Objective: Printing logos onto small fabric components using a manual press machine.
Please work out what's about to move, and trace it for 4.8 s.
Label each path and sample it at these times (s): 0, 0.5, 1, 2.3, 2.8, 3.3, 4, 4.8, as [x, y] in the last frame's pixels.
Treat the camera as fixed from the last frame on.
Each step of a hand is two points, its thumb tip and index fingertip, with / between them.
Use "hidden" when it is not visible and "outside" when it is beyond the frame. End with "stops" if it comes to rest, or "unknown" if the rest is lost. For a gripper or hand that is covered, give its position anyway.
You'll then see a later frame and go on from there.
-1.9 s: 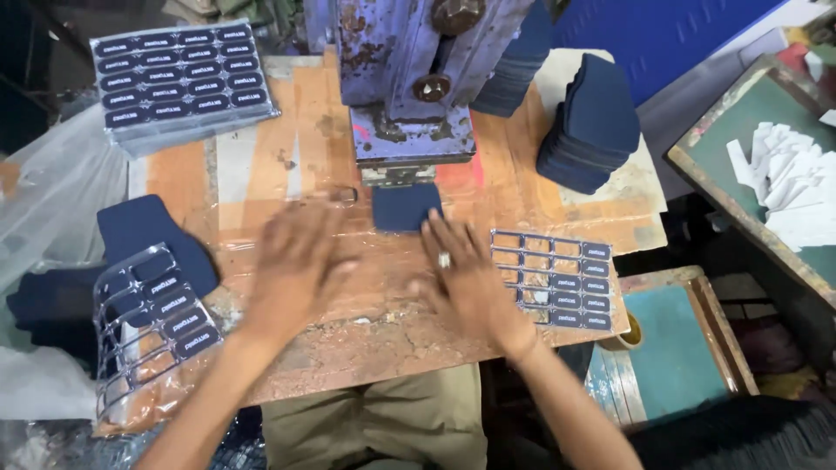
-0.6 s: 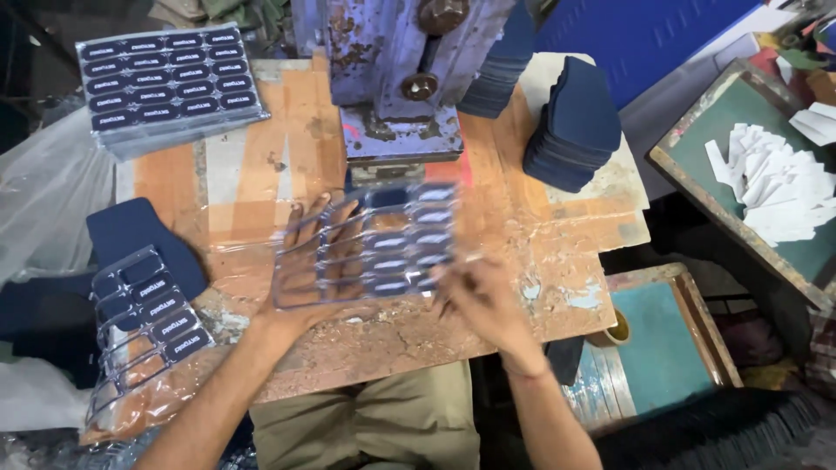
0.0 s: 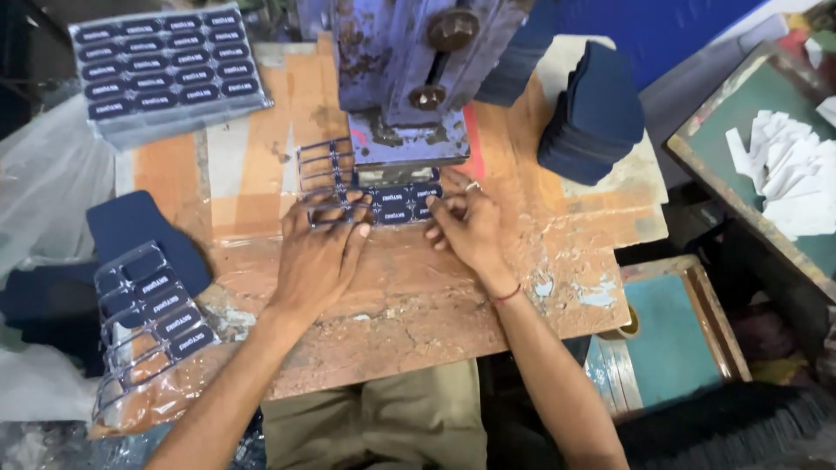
clear logo transfer sheet: [370, 187] [369, 191] [367, 194] [367, 194] [367, 194] [372, 211] [167, 310] [171, 308]
clear logo transfer sheet: [148, 326] [148, 326] [148, 326] [412, 382] [518, 272] [545, 283] stops
navy fabric piece: [148, 239] [148, 239] [148, 239] [325, 291] [22, 307] hidden hidden hidden
navy fabric piece: [396, 193] [396, 193] [396, 193] [396, 193] [396, 193] [390, 198] [143, 262] [143, 255]
navy fabric piece: hidden hidden hidden hidden hidden hidden [407, 266] [390, 194]
left hand: [364, 235]/[362, 206] [364, 234]/[364, 206] [299, 262]/[293, 225] [416, 351]/[411, 324] [194, 280]/[168, 240] [381, 207]/[376, 156] [170, 302]/[95, 247] [388, 260]/[368, 208]
right hand: [431, 205]/[443, 173] [429, 207]/[443, 177] [451, 252]/[456, 249] [443, 371]/[443, 340] [571, 262]/[585, 249] [608, 238]/[639, 219] [460, 349]/[454, 310] [418, 281]/[424, 230]

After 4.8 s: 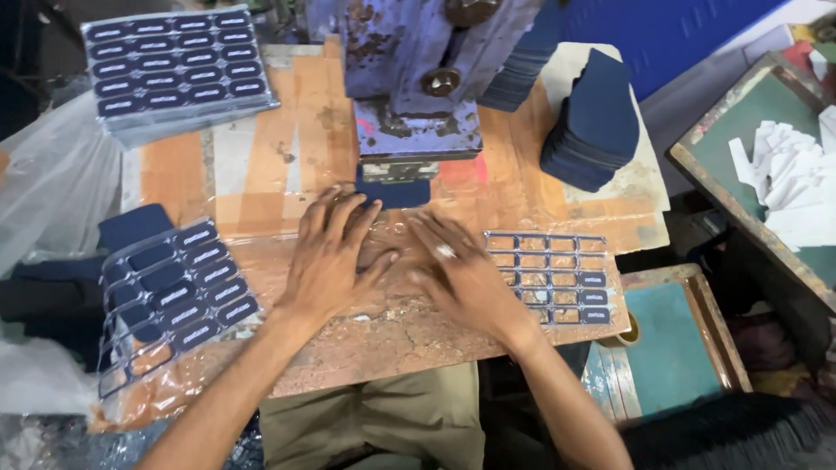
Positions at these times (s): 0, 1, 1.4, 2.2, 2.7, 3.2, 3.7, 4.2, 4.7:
clear logo transfer sheet: [172, 303] [172, 303] [172, 303] [172, 303] [253, 356] [313, 310] [503, 267] [522, 254] [553, 279]
clear logo transfer sheet: [546, 279] [360, 186] [342, 190] [344, 191] [330, 190] [330, 190] [330, 190] [336, 186] [301, 228]
navy fabric piece: [146, 248] [146, 248] [146, 248] [146, 248] [272, 286] [340, 245] [244, 269] hidden hidden
navy fabric piece: [395, 191] [391, 194] [391, 194] [391, 194] [391, 194] [391, 194] [391, 194] [391, 194] [328, 171]
left hand: [392, 257]/[373, 204] [383, 258]/[371, 208] [379, 244]/[367, 206] [371, 259]/[358, 219] [291, 318]/[277, 303] [354, 245]/[351, 265] [308, 312]/[324, 295] [360, 207]/[313, 146] [328, 210]/[317, 170]
right hand: [422, 278]/[428, 228] [432, 211]/[430, 191] [409, 219]/[414, 200] [420, 232]/[421, 207] [412, 322]/[409, 284] [370, 324]/[370, 320] [566, 278]/[573, 284] [577, 258]/[586, 249] [598, 168]/[631, 124]

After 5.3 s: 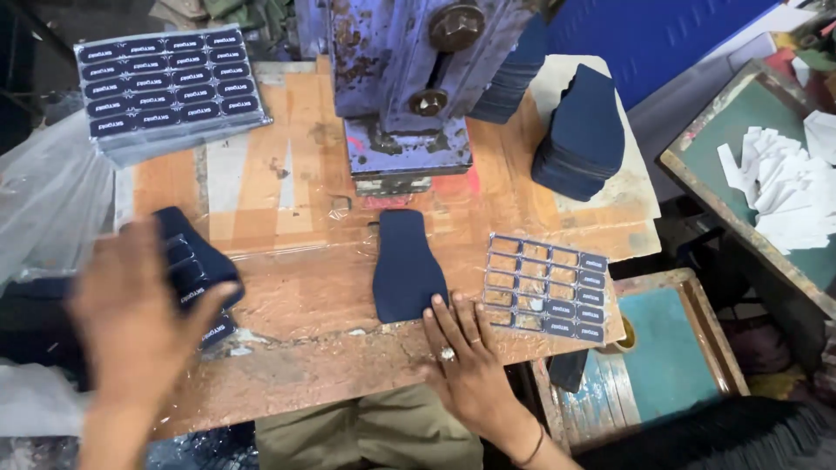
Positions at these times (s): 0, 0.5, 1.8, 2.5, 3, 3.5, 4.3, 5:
clear logo transfer sheet: [546, 287] [546, 287] [346, 271] [364, 187] [362, 187] stops
clear logo transfer sheet: [189, 300] [159, 316] [159, 316] [159, 316] [159, 316] [176, 322] [274, 467] [523, 287]
navy fabric piece: [196, 261] [181, 260] [181, 260] [181, 260] [181, 260] [196, 267] [337, 301] [96, 298]
navy fabric piece: [408, 268] [393, 205] stops
left hand: [239, 289]/[155, 220] [384, 261]/[368, 210] [385, 277]/[371, 217] [381, 267]/[361, 219] [381, 268]/[360, 216] [227, 257]/[204, 214] outside/[291, 459] [238, 308]/[251, 282]
right hand: [427, 355]/[431, 308] [405, 260]/[414, 211] [436, 291]/[427, 284] [429, 203]/[436, 181] [428, 202]/[437, 189] [469, 276]/[472, 263] [378, 296]/[364, 265] [576, 268]/[584, 248]

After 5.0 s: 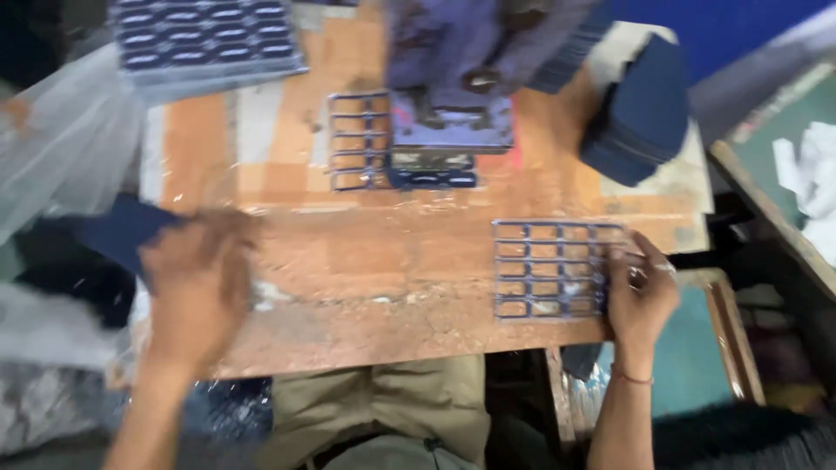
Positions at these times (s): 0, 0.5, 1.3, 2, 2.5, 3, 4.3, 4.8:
clear logo transfer sheet: [395, 150] [399, 142] [222, 233] [218, 252] stops
clear logo transfer sheet: [559, 270] [563, 260] [566, 268] [566, 268] [566, 268] hidden [384, 142] [379, 144]
navy fabric piece: [431, 178] [431, 178] [211, 218] [215, 227] stops
navy fabric piece: hidden hidden [665, 86] [433, 172] [430, 164] stops
left hand: [271, 263]/[285, 237] [398, 187]/[399, 164] [251, 295]/[207, 309] [422, 239]/[410, 182] [405, 232]/[389, 181] [433, 237]/[418, 177] [428, 237]/[409, 180] [427, 240]/[408, 180]
right hand: [618, 255]/[628, 236] [633, 245]/[635, 238] [669, 136]/[680, 118] [444, 235]/[458, 182] [456, 259]/[452, 234] unknown

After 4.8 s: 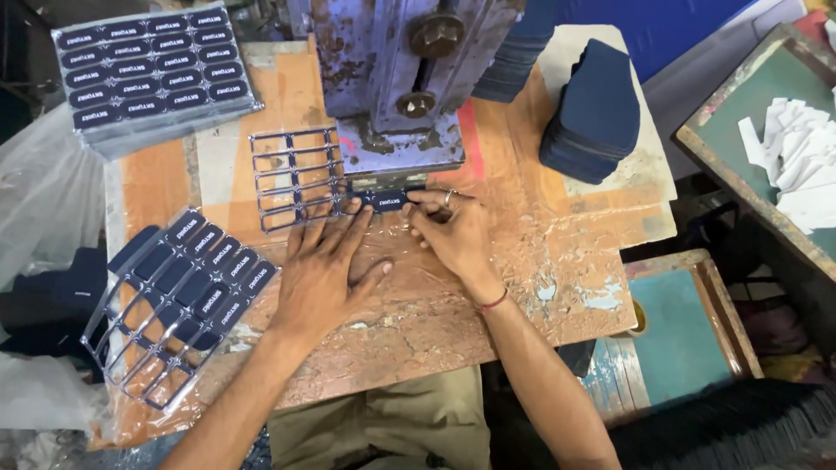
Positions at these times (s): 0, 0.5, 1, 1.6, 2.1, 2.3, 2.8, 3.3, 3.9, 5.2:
clear logo transfer sheet: [180, 307] [180, 307] [337, 351] [429, 428] [499, 254] [522, 252] [546, 265] [546, 265] [546, 265] [355, 146]
clear logo transfer sheet: [329, 178] [326, 172] [326, 172] [326, 172] [326, 172] [331, 174] [260, 295] [163, 277] [156, 307] [156, 307]
navy fabric piece: [170, 283] [170, 283] [327, 338] [363, 306] outside outside hidden hidden hidden hidden
navy fabric piece: [387, 198] [387, 198] [387, 198] [387, 198] [387, 198] [387, 198] [325, 272] [178, 257] stops
navy fabric piece: hidden hidden hidden hidden hidden hidden [594, 97] [410, 262] [385, 196] [389, 197]
left hand: [388, 268]/[362, 210] [327, 268]/[301, 210] [329, 331]/[306, 282] [387, 283]/[383, 270] [256, 275]/[249, 248] [359, 229]/[333, 179] [302, 364]/[299, 325] [222, 315]/[171, 289] [386, 260]/[366, 210] [389, 264]/[362, 207]
right hand: [410, 212]/[411, 196] [441, 253]/[438, 233] [397, 343]/[395, 277] [487, 396]/[486, 385] [556, 261]/[564, 244] [580, 263]/[586, 252] [591, 156]/[611, 120] [463, 340]/[457, 303] [395, 255]/[400, 212] [436, 175]/[437, 164]

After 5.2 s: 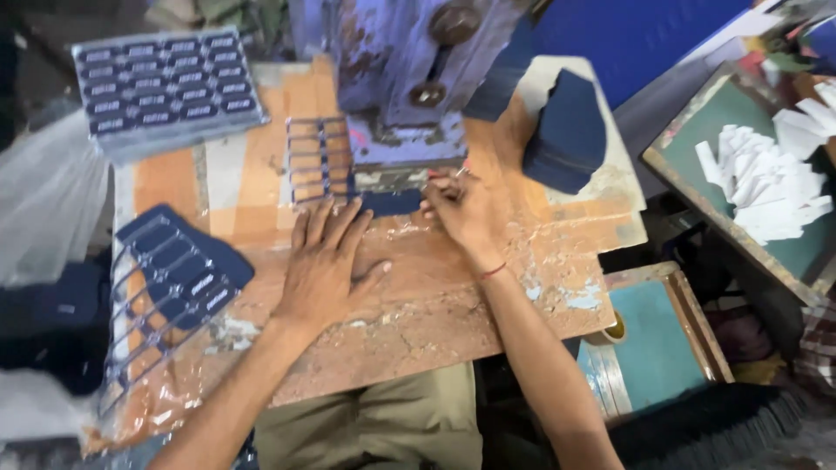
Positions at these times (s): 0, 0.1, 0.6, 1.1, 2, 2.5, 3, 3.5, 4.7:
clear logo transfer sheet: [355, 159] [354, 163] [351, 167] [347, 167] [345, 166] [345, 166] [345, 166] [342, 160] [160, 289]
clear logo transfer sheet: [163, 303] [163, 303] [163, 303] [163, 303] [309, 362] [423, 311] [516, 270] [513, 264] [526, 269]
navy fabric piece: [183, 261] [183, 261] [183, 261] [183, 261] [354, 303] [344, 292] [67, 317] hidden hidden
navy fabric piece: [389, 200] [389, 200] [389, 200] [389, 200] [389, 200] [389, 200] [389, 200] [389, 200] [194, 294]
left hand: [387, 268]/[362, 214] [386, 259]/[357, 211] [379, 250]/[359, 213] [377, 252]/[358, 217] [348, 324]/[342, 315] [410, 366]/[407, 341] [233, 309]/[230, 277] [346, 221]/[341, 201] [240, 315]/[200, 302]
right hand: [428, 188]/[429, 179] [427, 190]/[428, 178] [429, 187]/[429, 192] [429, 189]/[429, 191] [386, 292]/[368, 268] [429, 375]/[415, 333] [570, 253]/[566, 245] [574, 249]/[567, 239] [574, 213]/[570, 200]

